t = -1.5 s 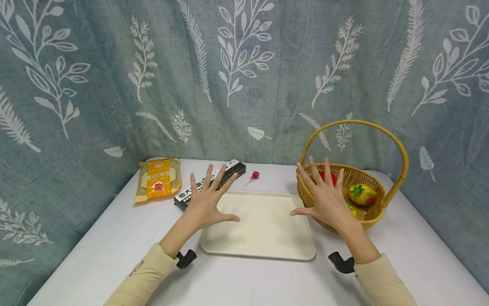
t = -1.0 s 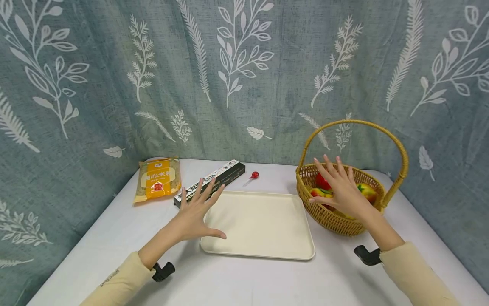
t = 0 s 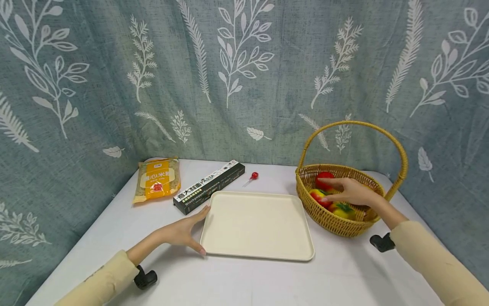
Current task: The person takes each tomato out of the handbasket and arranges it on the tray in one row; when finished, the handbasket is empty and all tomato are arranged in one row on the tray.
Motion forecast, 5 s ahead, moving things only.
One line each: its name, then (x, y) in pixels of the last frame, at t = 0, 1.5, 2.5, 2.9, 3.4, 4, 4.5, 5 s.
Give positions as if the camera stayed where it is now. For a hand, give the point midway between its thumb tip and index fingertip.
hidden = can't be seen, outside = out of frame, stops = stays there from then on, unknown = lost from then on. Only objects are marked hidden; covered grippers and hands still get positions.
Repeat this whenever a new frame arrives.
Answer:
red and yellow tomato: (319, 198) (320, 198) (324, 185) (321, 181) (314, 177) (290, 181) (266, 189) (247, 199)
right hand: (325, 188) (322, 193) (326, 181) (326, 176) (321, 173) (297, 178) (273, 185) (254, 195)

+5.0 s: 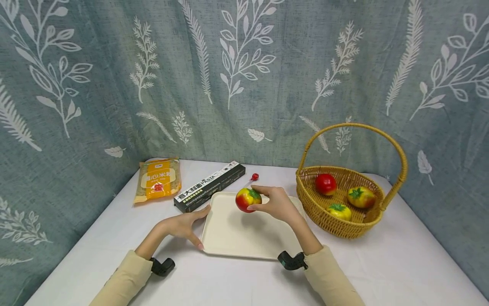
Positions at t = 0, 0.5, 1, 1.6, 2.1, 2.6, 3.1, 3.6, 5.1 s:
red and yellow tomato: (248, 200) (232, 210) (227, 212) stops
right hand: (255, 196) (238, 205) (233, 208) (231, 209) (232, 208) (241, 205) (260, 201) (281, 191) (330, 193)

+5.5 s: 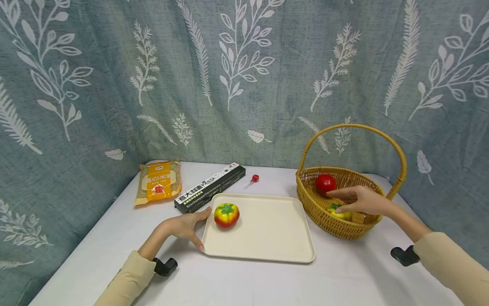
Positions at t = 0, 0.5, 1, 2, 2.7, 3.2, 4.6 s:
red and yellow tomato: (339, 212) (339, 212) (340, 211) (339, 208) (338, 193) (331, 187) (293, 189)
right hand: (334, 201) (339, 205) (340, 208) (342, 205) (342, 189) (337, 182) (301, 186)

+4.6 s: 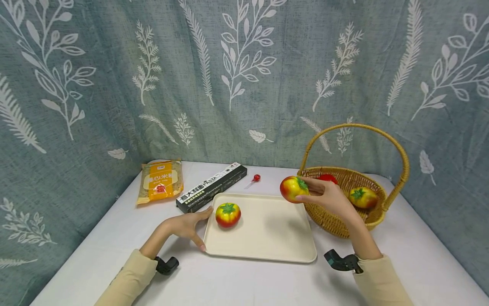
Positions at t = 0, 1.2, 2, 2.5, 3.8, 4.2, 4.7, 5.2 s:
red and yellow tomato: (294, 190) (263, 204) (255, 215) stops
right hand: (302, 186) (270, 200) (262, 209) (261, 209) (270, 197) (280, 191) (295, 184) (309, 183)

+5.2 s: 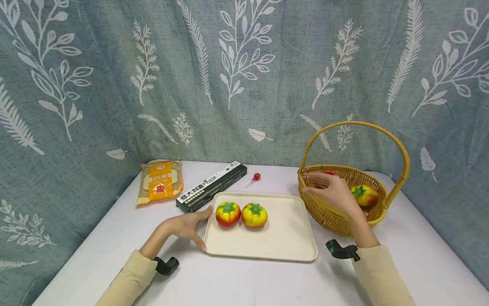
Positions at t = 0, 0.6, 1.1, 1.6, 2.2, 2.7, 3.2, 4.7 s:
red and yellow tomato: (328, 182) (328, 182) (328, 182) (328, 182) (328, 182) (328, 183) (327, 182) (331, 171)
right hand: (309, 181) (321, 174) (326, 170) (328, 168) (326, 174) (328, 177) (329, 178) (335, 168)

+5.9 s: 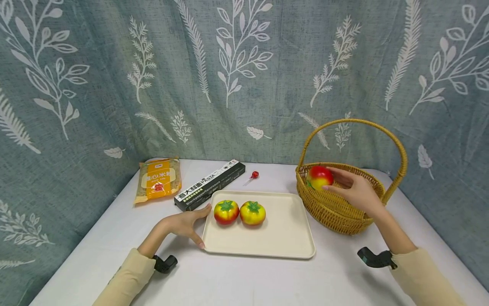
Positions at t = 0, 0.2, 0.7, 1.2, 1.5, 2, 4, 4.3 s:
red and yellow tomato: (320, 178) (313, 185) (293, 205) (285, 217) (283, 220) (283, 219) (285, 216) (281, 215)
right hand: (329, 177) (322, 184) (303, 202) (293, 213) stops

